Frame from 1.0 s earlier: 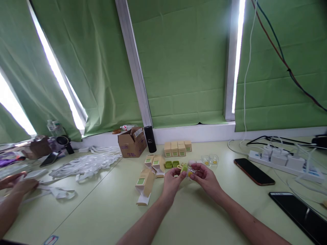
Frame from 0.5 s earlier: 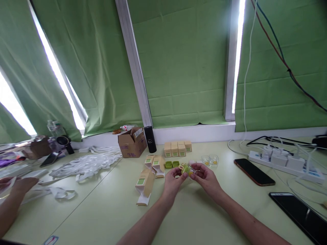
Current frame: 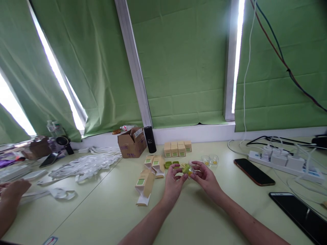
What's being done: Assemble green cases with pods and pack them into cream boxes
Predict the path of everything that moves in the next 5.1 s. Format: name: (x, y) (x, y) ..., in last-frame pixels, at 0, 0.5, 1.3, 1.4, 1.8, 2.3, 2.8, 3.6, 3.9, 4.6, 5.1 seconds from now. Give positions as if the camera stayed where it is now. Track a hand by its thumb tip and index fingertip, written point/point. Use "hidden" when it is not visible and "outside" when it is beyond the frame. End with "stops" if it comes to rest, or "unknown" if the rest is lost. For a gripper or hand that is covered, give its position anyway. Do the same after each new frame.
green-lidded clear case with pod: (188, 169) (188, 171) (192, 169) (195, 168) (191, 169) (187, 175) (188, 180) stops
cream box with green label: (145, 184) (145, 184) (145, 184) (145, 184) (145, 184) (145, 184) (145, 184) (145, 184) (148, 181) (179, 153) (196, 161)
left hand: (188, 173)/(180, 167) (186, 171)/(182, 168) (181, 168)/(180, 165) (181, 168)/(180, 167) (186, 171)/(182, 166) (189, 182)/(186, 169) (188, 186)/(186, 175) (150, 177)/(143, 169) (146, 185)/(142, 177) (178, 164)/(173, 158) (188, 178)/(189, 167)
right hand: (191, 174)/(192, 163) (190, 177)/(188, 166) (198, 170)/(192, 164) (200, 168)/(194, 164) (197, 170)/(194, 163) (195, 174)/(194, 165) (199, 172)/(197, 165) (200, 170)/(199, 165) (199, 170)/(199, 165) (192, 172)/(193, 163) (194, 171)/(197, 162)

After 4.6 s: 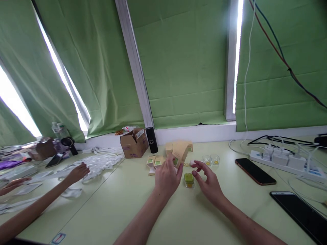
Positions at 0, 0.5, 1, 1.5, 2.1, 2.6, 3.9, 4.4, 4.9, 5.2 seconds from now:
cream box with green label: (180, 152) (197, 160) (190, 168) (188, 168) (192, 168) (186, 166) (187, 168) stops
left hand: (179, 164)/(174, 158) (189, 177)/(190, 166) (177, 172)/(181, 164) (178, 174)/(182, 170) (183, 176)/(180, 164) (181, 167)/(175, 161) (185, 170)/(183, 163) (185, 171)/(183, 164) (187, 172)/(185, 165) (186, 174)/(185, 163)
right hand: (193, 171)/(194, 163) (195, 170)/(198, 162) (201, 175)/(195, 163) (202, 177)/(194, 168) (198, 175)/(197, 161) (194, 173)/(195, 160) (195, 171)/(190, 164) (194, 172)/(191, 164) (194, 169)/(192, 165) (194, 169)/(192, 164)

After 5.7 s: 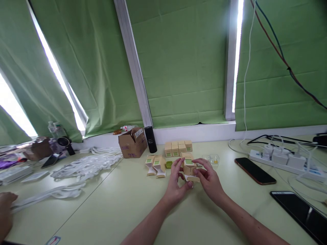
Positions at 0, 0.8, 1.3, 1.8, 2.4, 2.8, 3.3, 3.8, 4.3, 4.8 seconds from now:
green-lidded clear case with pod: (189, 182) (189, 182) (189, 182) (189, 182) (189, 182) (189, 182) (189, 182) (189, 180) (192, 178) (196, 176)
cream box with green label: (189, 167) (185, 164) (185, 164) (186, 164) (185, 164) (185, 158) (182, 160) (173, 163) (179, 173) (184, 176)
left hand: (192, 182)/(184, 160) (185, 174)/(180, 162) (184, 174)/(180, 163) (185, 172)/(181, 163) (184, 170)/(180, 165) (184, 171)/(181, 162) (182, 171)/(176, 160) (176, 167)/(169, 161) (180, 177)/(177, 165) (180, 174)/(177, 166)
right hand: (195, 169)/(193, 163) (193, 174)/(189, 166) (192, 176)/(189, 167) (193, 173)/(190, 166) (194, 172)/(188, 168) (192, 174)/(188, 166) (191, 183)/(188, 164) (192, 183)/(185, 171) (198, 183)/(192, 169) (201, 179)/(196, 168)

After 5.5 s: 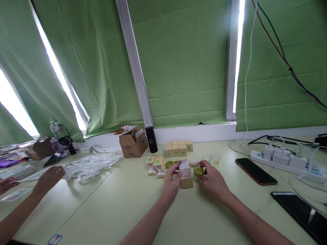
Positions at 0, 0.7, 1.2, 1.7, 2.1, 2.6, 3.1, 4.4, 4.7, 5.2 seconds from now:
green-lidded clear case with pod: (199, 172) (197, 162) (194, 165) (197, 164) (194, 169) (191, 174) (189, 177) stops
cream box with green label: (186, 178) (190, 181) (190, 182) stops
left hand: (181, 172)/(181, 163) (184, 175)/(186, 164) (184, 175)/(186, 164) (180, 179)/(184, 164) (180, 179)/(184, 164) (180, 180)/(184, 164) (180, 180)/(185, 164) (182, 175)/(184, 164) (186, 174)/(184, 164) (187, 176)/(184, 164)
right hand: (202, 176)/(199, 166) (201, 166)/(204, 158) (197, 169)/(200, 161) (199, 167)/(201, 160) (197, 173)/(195, 165) (196, 179)/(193, 173) (194, 174)/(191, 176) (202, 166)/(198, 164) (198, 168)/(197, 164) (195, 171)/(196, 165)

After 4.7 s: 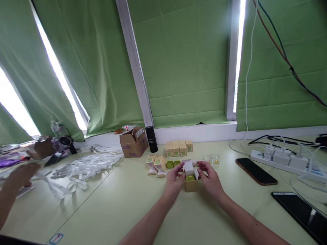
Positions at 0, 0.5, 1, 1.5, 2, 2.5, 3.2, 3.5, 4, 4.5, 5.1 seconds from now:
left hand: (186, 174)/(184, 163) (187, 176)/(184, 164) (187, 176)/(185, 165) (186, 176)/(185, 170) (185, 176)/(186, 173) (185, 178)/(188, 177) (185, 181)/(188, 183) (185, 181)/(188, 183) (179, 178)/(184, 178) (182, 181)/(186, 170) (179, 178)/(182, 178)
right hand: (198, 168)/(197, 164) (195, 170)/(196, 165) (193, 174)/(194, 167) (193, 173)/(194, 167) (197, 172)/(195, 170) (197, 175)/(196, 177) (198, 179)/(197, 182) (197, 181)/(197, 184) (202, 174)/(199, 167) (200, 180)/(195, 169) (205, 177)/(201, 175)

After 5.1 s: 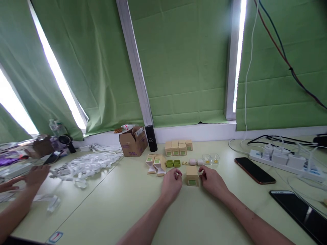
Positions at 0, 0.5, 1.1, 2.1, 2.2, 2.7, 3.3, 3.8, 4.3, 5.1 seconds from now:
cream box with green label: (192, 176) (191, 176) (193, 148) (195, 145) (195, 146) (190, 147) stops
green case lid: (177, 163) (177, 163) (177, 163) (177, 163) (177, 163) (177, 163) (177, 163) (177, 163) (186, 167) (188, 170)
left hand: (178, 177)/(181, 177) (177, 178)/(181, 177) (177, 178)/(181, 176) (178, 178)/(182, 176) (178, 178)/(182, 176) (178, 178)/(182, 177) (176, 173)/(177, 171) (174, 167)/(175, 167) (180, 175)/(184, 176) (181, 173)/(184, 168)
right hand: (204, 176)/(200, 174) (200, 175)/(194, 164) (196, 151)/(193, 143) (195, 155)/(191, 153) (195, 154)/(191, 152) (195, 158)/(191, 152) (192, 184)/(190, 185) (193, 183)/(190, 183) (194, 176)/(191, 164) (193, 171)/(190, 166)

